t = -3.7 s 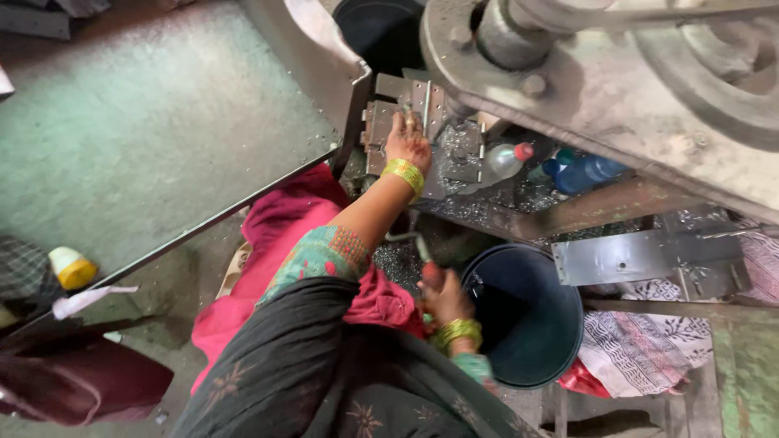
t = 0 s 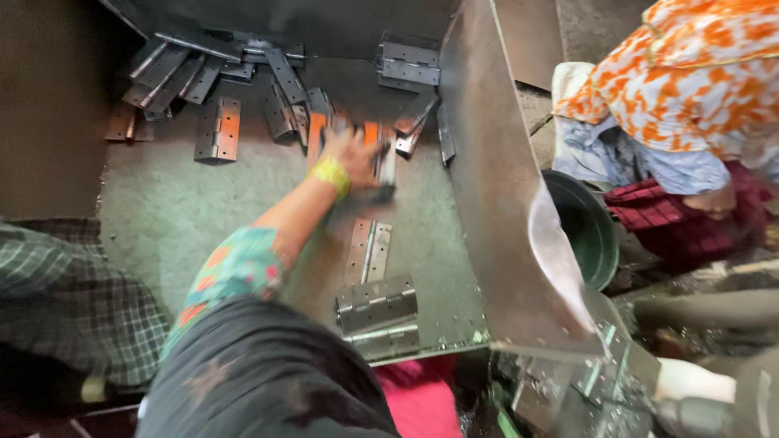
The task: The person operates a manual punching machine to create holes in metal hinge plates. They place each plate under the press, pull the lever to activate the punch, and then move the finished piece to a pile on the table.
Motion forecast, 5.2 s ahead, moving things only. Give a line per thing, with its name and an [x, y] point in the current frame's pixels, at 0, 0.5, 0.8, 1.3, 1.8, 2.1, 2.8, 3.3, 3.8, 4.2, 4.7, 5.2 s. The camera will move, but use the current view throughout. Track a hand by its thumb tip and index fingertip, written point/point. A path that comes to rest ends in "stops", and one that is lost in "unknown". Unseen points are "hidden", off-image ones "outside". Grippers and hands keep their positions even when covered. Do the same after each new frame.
steel hinge: [602, 371] [602, 371] [602, 371] [602, 371] [602, 371] [602, 371] [602, 371] [602, 371] [594, 330] [587, 286] hidden hidden
steel hinge: [415, 125] [428, 112] [427, 121] [402, 251] [498, 407] [508, 436] [542, 384] [550, 370] [555, 362] [568, 344] [566, 358] [564, 355]
shiny steel hinge: [363, 197] [296, 227] stops
left hand: [383, 189]/[381, 141] [416, 131]/[411, 114] [418, 128]/[415, 131] [383, 245]/[396, 233] [482, 402]/[490, 368] [497, 429]/[506, 404] [526, 397]/[537, 369] [525, 400]/[525, 373] [537, 391]/[543, 367] [537, 382]/[539, 353] [541, 388]/[534, 367] [542, 380]/[535, 368]

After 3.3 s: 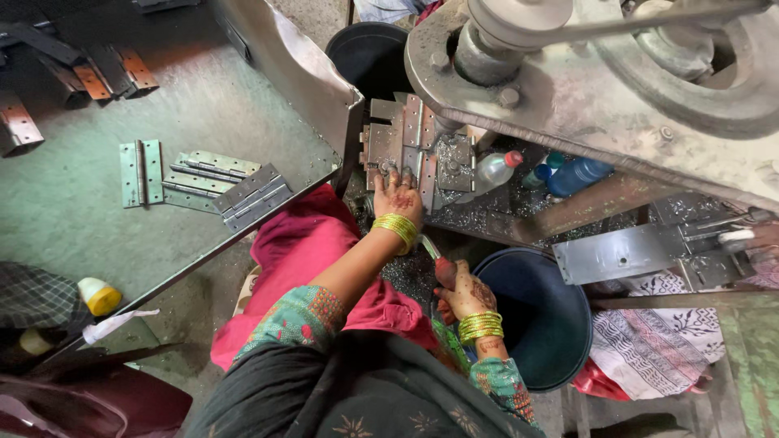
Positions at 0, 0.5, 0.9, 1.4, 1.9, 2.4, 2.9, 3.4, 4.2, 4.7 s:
metal lever with red grip: [444, 270] [432, 283] [435, 283] [437, 281] [437, 283] [440, 280] [443, 276] [441, 273] [442, 273] [430, 285]
steel hinge: [420, 123] [415, 119] [409, 97] hidden hidden hidden hidden hidden hidden hidden
steel hinge: [419, 174] [416, 164] [418, 147] [421, 157] [420, 156] [419, 153] [418, 134] [417, 132] [420, 197] [417, 167]
left hand: [415, 205]/[410, 191] [416, 192]/[417, 176] [415, 188]/[411, 170] [419, 190]/[412, 181] [418, 184]/[414, 181] [417, 182]/[411, 173] [415, 160]/[414, 145] [414, 172]/[412, 156] [420, 203]/[416, 182] [420, 192]/[417, 173]
right hand: [435, 290]/[458, 263] [425, 297]/[448, 275] [429, 293]/[451, 274] [427, 293]/[450, 274] [433, 298]/[456, 277] [432, 297]/[455, 277] [435, 295]/[455, 278] [434, 291]/[455, 275] [434, 286]/[453, 268] [423, 295]/[445, 279]

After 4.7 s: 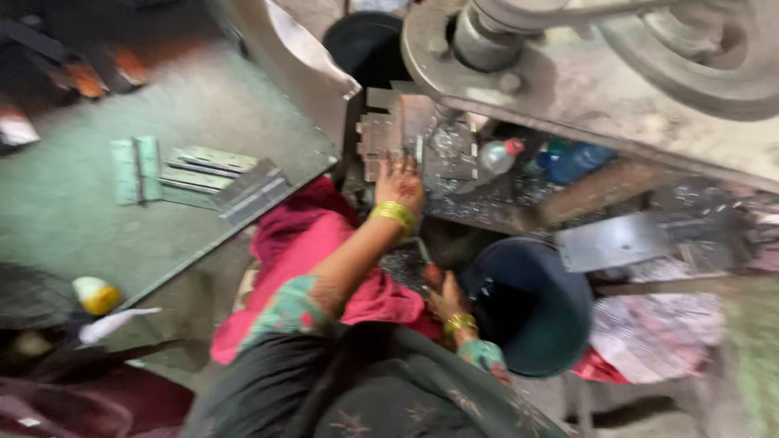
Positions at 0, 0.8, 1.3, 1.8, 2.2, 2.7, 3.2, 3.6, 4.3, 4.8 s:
metal lever with red grip: [432, 275] [435, 275] [434, 276] [441, 267] [445, 277] [445, 277] [445, 277] [445, 277] [450, 266] [451, 264]
steel hinge: [417, 156] [420, 130] [415, 115] [420, 117] [420, 117] [420, 117] [420, 117] [420, 117] [420, 117] [420, 99]
steel hinge: [250, 190] [250, 190] [250, 190] [260, 179] [292, 162] [424, 170] [419, 170] [422, 171] [420, 166] [419, 149]
left hand: [420, 181]/[418, 162] [416, 162]/[412, 143] [415, 152]/[409, 133] [246, 179]/[244, 177] [296, 173]/[300, 156] [425, 201]/[424, 185] [416, 203]/[417, 186] [419, 197]/[418, 181] [415, 200]/[411, 174] [420, 182]/[412, 174]
right hand: [425, 285]/[448, 268] [432, 286]/[453, 267] [424, 288]/[447, 269] [437, 281]/[456, 265] [462, 310]/[491, 293] [549, 399]/[580, 391] outside [651, 336]/[722, 311] [447, 291]/[464, 271] [460, 280]/[464, 284]

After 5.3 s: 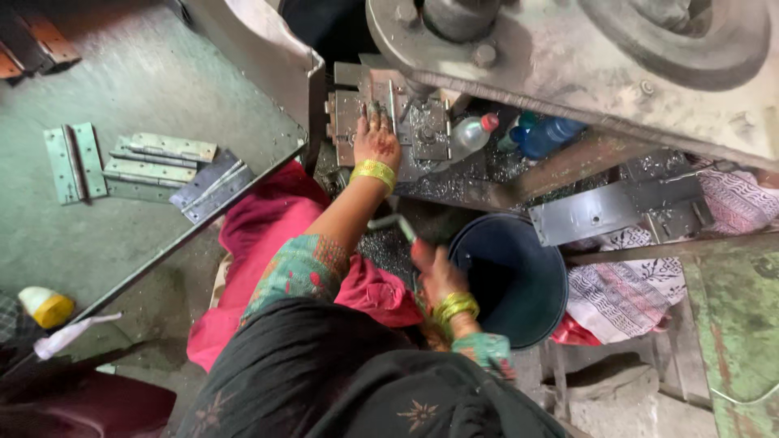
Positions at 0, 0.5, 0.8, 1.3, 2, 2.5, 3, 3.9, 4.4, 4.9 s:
steel hinge: [391, 107] [388, 94] [388, 102] [398, 125] [394, 137] [386, 122] [389, 123] [388, 122] [390, 104] [386, 90]
left hand: [388, 141]/[382, 127] [378, 123]/[380, 97] [382, 142]/[384, 120] [405, 160]/[402, 144] [392, 161]/[390, 145] [389, 154]/[385, 149] [368, 135]/[381, 134] [372, 144]/[361, 132] [394, 146]/[390, 133] [354, 135]/[354, 116]
right hand: [420, 271]/[432, 258] [415, 275]/[430, 255] [429, 269]/[442, 249] [428, 262]/[439, 243] [415, 276]/[439, 245] [428, 275]/[440, 252] [416, 280]/[432, 252] [414, 271]/[431, 247] [424, 276]/[439, 251] [422, 273]/[437, 249]

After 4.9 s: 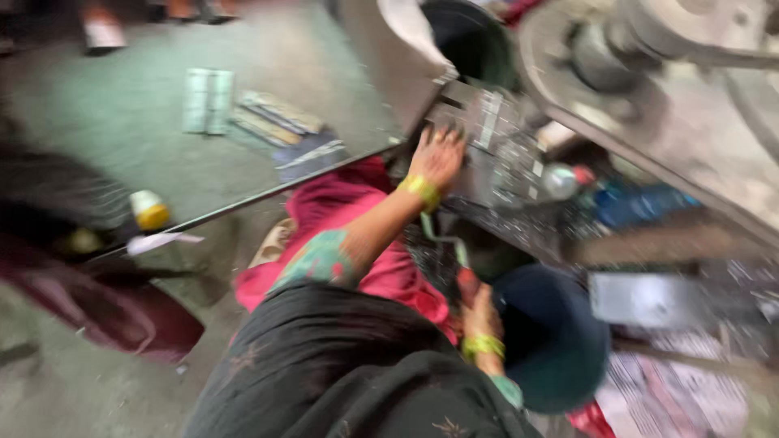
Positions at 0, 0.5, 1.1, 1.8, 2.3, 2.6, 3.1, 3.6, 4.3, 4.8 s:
metal lever with red grip: [467, 283] [460, 283] [473, 285] [472, 283] [466, 284] [483, 274] [466, 284] [464, 284] [486, 279] [486, 277]
steel hinge: [488, 120] [488, 120] [488, 120] [488, 120] [488, 120] [494, 102] hidden hidden hidden hidden
steel hinge: [309, 156] [323, 149] [475, 182] [476, 169] [481, 168] [481, 153] [487, 136] [489, 122] [461, 187] [480, 169]
left hand: [442, 151]/[448, 133] [303, 149]/[306, 144] [459, 199]/[454, 191] [464, 196]/[465, 181] [468, 190]/[471, 168] [466, 176]/[462, 161] [473, 163]/[471, 144] [473, 144]/[472, 122] [482, 199]/[484, 180] [468, 193]/[470, 170]

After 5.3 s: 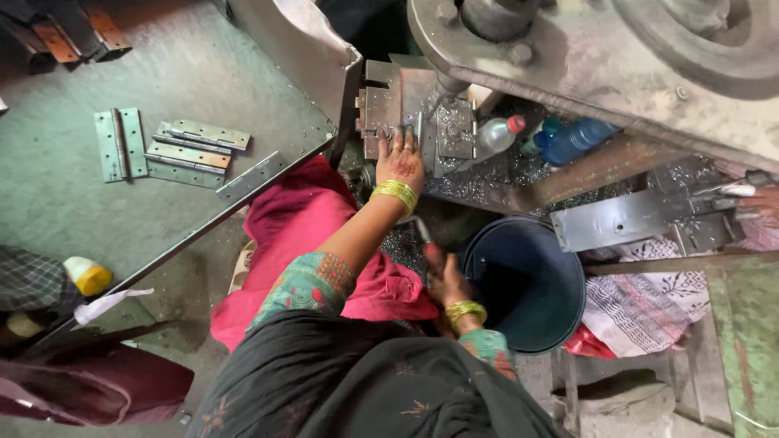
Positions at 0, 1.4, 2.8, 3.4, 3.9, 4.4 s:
metal lever with red grip: [433, 255] [432, 256] [415, 249] [415, 249] [438, 248] [441, 246]
steel hinge: [419, 137] [418, 108] [415, 91] stops
steel hinge: [251, 178] [251, 178] [260, 170] [411, 202] [418, 147] [414, 140]
left hand: [415, 163]/[413, 139] [414, 139]/[412, 117] [258, 161]/[263, 140] [403, 199]/[404, 182] [400, 149]/[400, 150] [410, 170]/[408, 151]
right hand: [429, 270]/[452, 247] [423, 273]/[445, 248] [429, 248]/[448, 218] [412, 230]/[412, 204] [429, 236]/[454, 210] [432, 263]/[453, 242]

